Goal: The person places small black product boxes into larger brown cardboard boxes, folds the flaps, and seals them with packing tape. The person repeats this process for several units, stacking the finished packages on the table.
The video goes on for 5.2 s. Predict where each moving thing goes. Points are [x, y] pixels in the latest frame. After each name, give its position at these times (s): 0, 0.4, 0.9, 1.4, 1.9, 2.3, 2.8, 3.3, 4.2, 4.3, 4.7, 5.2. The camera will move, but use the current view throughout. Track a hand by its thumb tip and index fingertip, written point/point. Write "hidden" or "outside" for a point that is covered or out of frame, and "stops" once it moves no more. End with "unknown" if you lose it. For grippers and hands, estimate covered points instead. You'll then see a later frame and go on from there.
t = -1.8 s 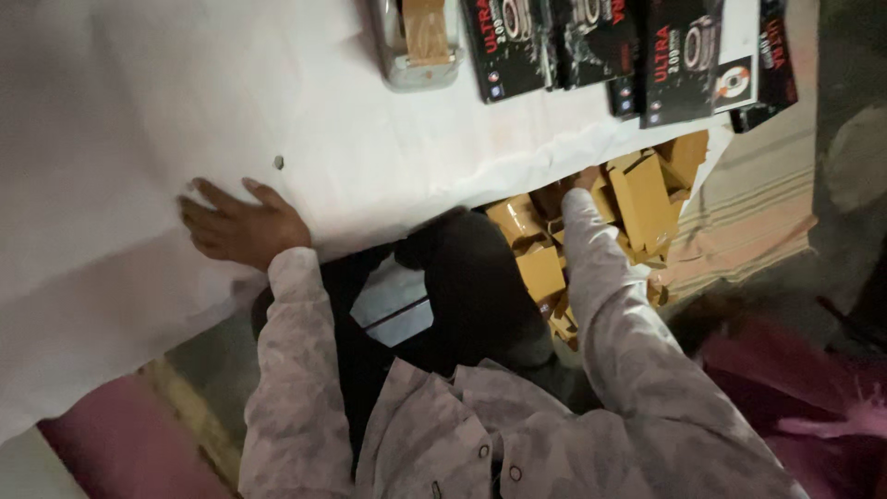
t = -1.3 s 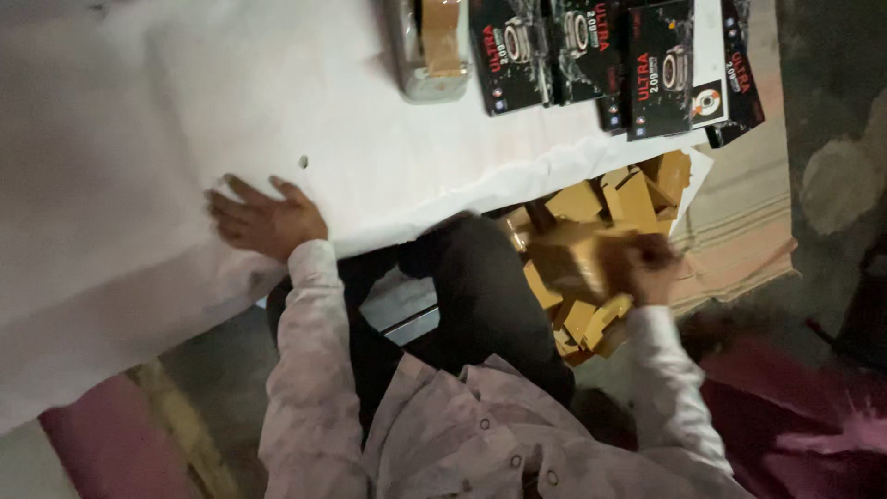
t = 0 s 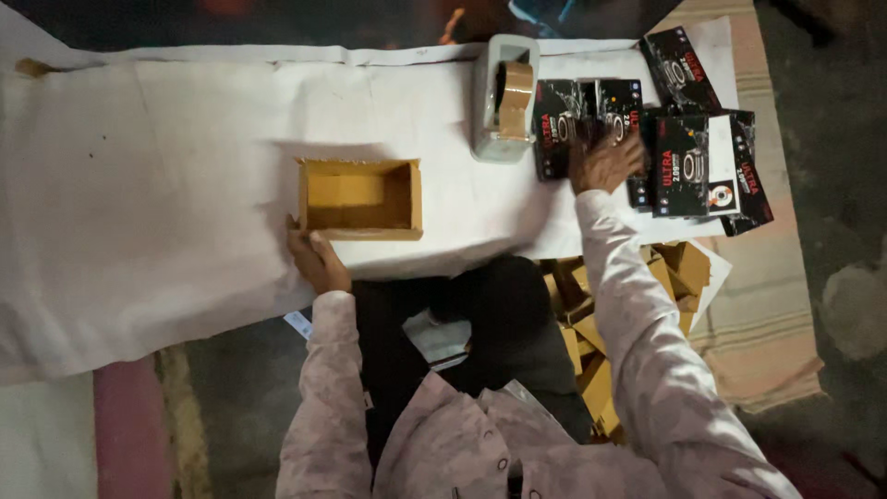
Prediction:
brown cardboard box: [360, 198] [359, 195] [377, 197] [372, 177] [381, 179] [377, 182] [370, 195] [371, 197] [395, 197] [393, 195] [395, 192] [403, 193]
black ULTRA product box: [682, 165] [682, 168] [370, 217] [315, 188] [364, 193] [383, 187] [394, 188] [384, 207] [413, 208] [411, 203] [411, 207] [409, 190]
left hand: [315, 234]/[291, 222] [331, 202]/[292, 201] [328, 189]/[324, 196] [322, 195]/[323, 206] [413, 216]/[431, 153] [407, 219]/[417, 141] [394, 224]/[369, 146] [387, 221]/[385, 172] [413, 212]/[440, 187] [414, 215]/[437, 194] [404, 224]/[389, 207] [401, 199]/[369, 162]
right hand: [569, 144]/[619, 133] [597, 157]/[645, 133] [465, 237]/[441, 180] [420, 178]/[424, 141] [423, 205]/[443, 177] [418, 212]/[443, 174] [403, 226]/[431, 165] [443, 179]/[445, 177] [465, 182]/[466, 183] [461, 181]/[465, 183] [447, 204]/[455, 181] [439, 196]/[461, 178]

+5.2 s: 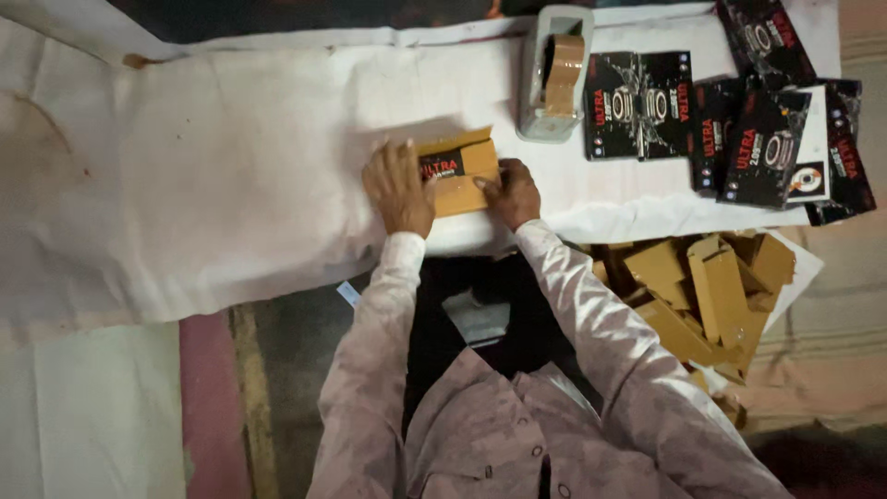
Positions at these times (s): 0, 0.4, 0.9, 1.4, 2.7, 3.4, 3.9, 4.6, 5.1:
brown cardboard box: [443, 176] [443, 173] [464, 139] [457, 142] [455, 158] [460, 157] [465, 156] [484, 173] [472, 194]
strip of brown packing tape: hidden hidden [563, 88] [556, 108] [464, 145] [460, 159] hidden hidden hidden
left hand: [441, 182]/[411, 143] [478, 215]/[453, 162] [526, 190]/[535, 122] [523, 184]/[536, 126] [483, 187]/[420, 127] [483, 183]/[426, 125] [456, 190]/[426, 131] [487, 223]/[447, 196] [507, 170]/[506, 150]
right hand: [480, 181]/[504, 163] [520, 170]/[522, 164] [558, 98]/[564, 108] [555, 128]/[555, 137] [476, 156]/[501, 118] [481, 170]/[537, 140] [442, 171]/[461, 122] [438, 172]/[465, 128] [470, 226]/[473, 202]

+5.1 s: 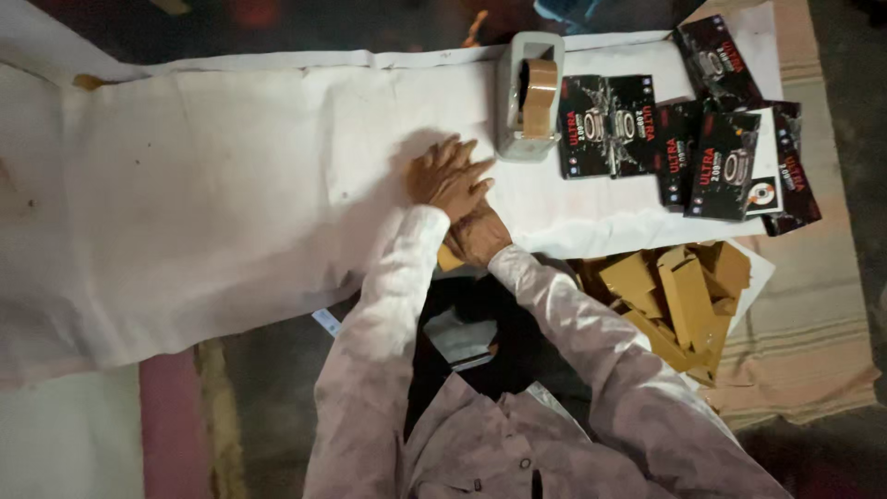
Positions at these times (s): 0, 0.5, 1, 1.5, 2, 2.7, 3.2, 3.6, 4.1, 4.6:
brown cardboard box: [446, 208] [447, 190] [439, 201] [450, 210] [440, 183] [445, 202] [437, 195] [446, 211] [422, 167] [429, 174]
left hand: [479, 183]/[478, 165] [408, 164]/[392, 169] [432, 176]/[391, 178] [437, 177]/[399, 178] [389, 174]/[378, 177] [397, 181]/[394, 177] [374, 177]/[365, 169] [408, 180]/[395, 170] [391, 155]/[373, 151] [407, 189]/[384, 200]
right hand: [446, 239]/[448, 215] [435, 217]/[453, 179] [456, 169]/[474, 157] [452, 182]/[494, 164] [495, 156]/[495, 155] [412, 192]/[418, 172] [371, 184]/[373, 176] [475, 198]/[501, 191] [448, 132]/[461, 110] [461, 125]/[472, 120]

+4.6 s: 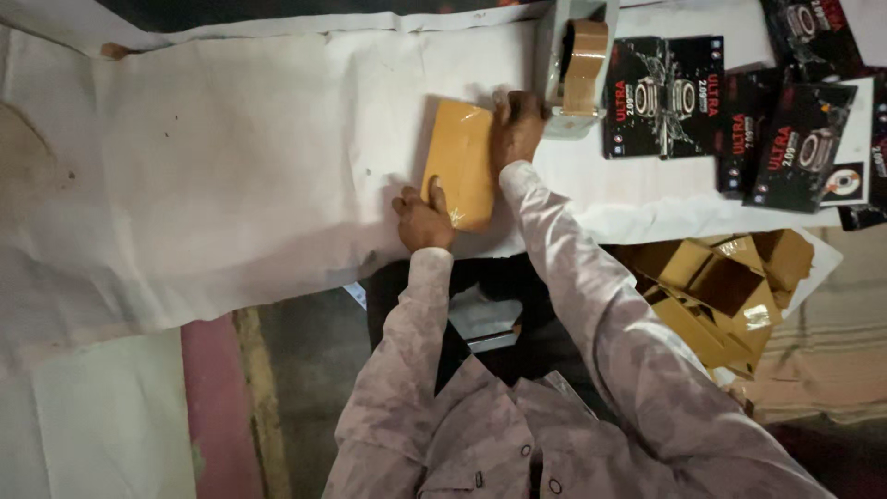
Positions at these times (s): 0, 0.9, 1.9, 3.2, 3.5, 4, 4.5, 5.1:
brown cardboard box: [460, 164] [453, 193] [482, 178] [473, 206] stops
left hand: [435, 181]/[411, 190] [445, 157]/[400, 154] [418, 173]/[412, 164] [457, 184]/[424, 175] [448, 183]/[417, 174] stops
right hand: [498, 108]/[511, 102] [489, 179]/[503, 154] [433, 184]/[444, 144] [482, 190]/[524, 155] [488, 184]/[525, 151] stops

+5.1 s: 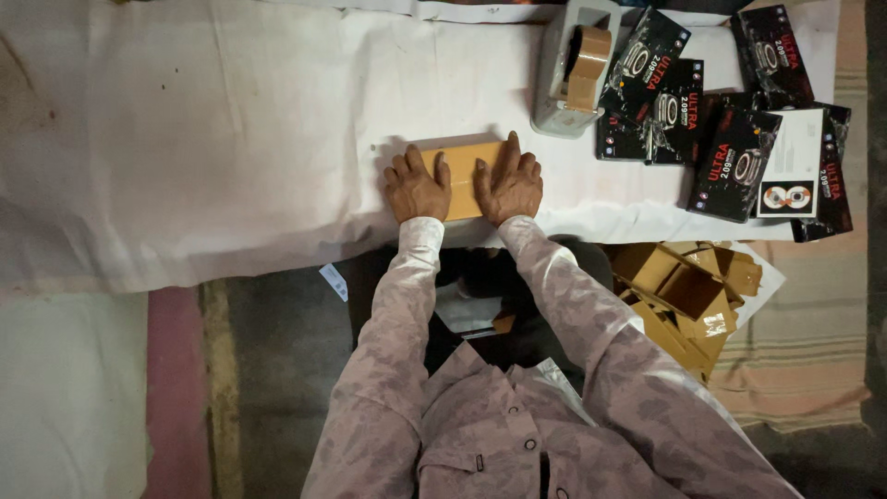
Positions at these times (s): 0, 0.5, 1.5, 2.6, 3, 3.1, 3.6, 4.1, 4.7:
brown cardboard box: [462, 180] [490, 195] [811, 357] [752, 339] stops
brown cardboard box: [679, 283] [679, 283] [679, 283] [629, 282] [656, 311] [703, 326] [507, 162] [486, 138] [457, 146]
black ULTRA product box: [735, 164] [735, 164] [735, 164] [735, 164] [735, 164] [735, 164] [735, 164] [751, 151] [547, 135]
left hand: [442, 157]/[412, 151] [456, 174]/[428, 154] [428, 249]/[425, 245] [422, 255]/[417, 256] [426, 255]/[420, 256] [426, 254]/[420, 255] [424, 251]/[419, 252] [416, 175]/[396, 162] [428, 141]/[411, 99]
right hand: [478, 166]/[517, 134] [499, 196]/[538, 171] [787, 370]/[774, 357] [645, 264]/[647, 263] [698, 301]/[700, 299] [731, 318]/[736, 313] [539, 147]/[541, 137] [702, 177]/[783, 177] [580, 189]/[592, 110]

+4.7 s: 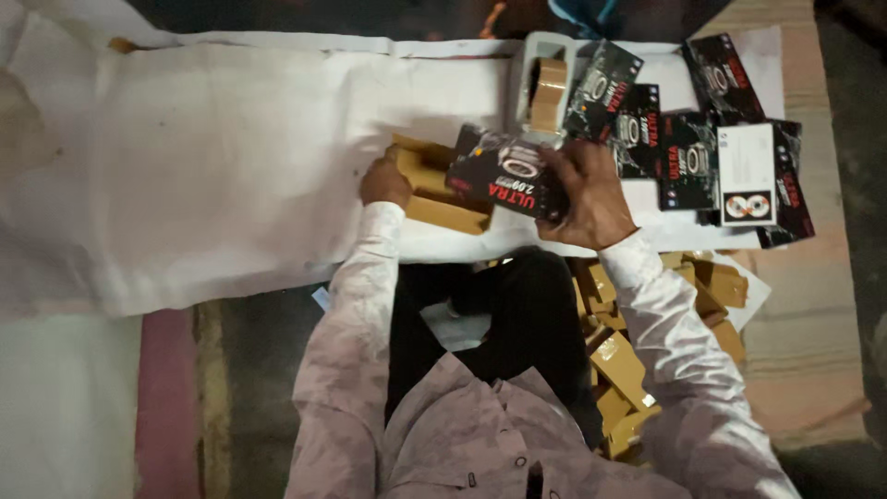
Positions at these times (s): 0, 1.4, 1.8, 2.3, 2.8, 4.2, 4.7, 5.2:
brown cardboard box: [441, 187] [426, 184] [421, 182] [412, 191] [415, 195] [437, 198] [432, 203] [442, 190]
black ULTRA product box: [510, 175] [426, 187] [431, 184] [423, 192] [406, 194] hidden hidden hidden
left hand: [413, 184]/[395, 147] [394, 192]/[349, 163] [421, 176]/[420, 171] [424, 218]/[421, 192] [387, 204]/[360, 184] [445, 218]/[418, 172] [485, 233]/[491, 163] [499, 218]/[516, 147]
right hand: [548, 221]/[550, 150] [487, 195]/[495, 189] [483, 179]/[487, 174] [463, 209]/[469, 195] [436, 219]/[454, 180] [460, 209]/[497, 177] [555, 129]/[580, 129] [539, 116]/[549, 121]

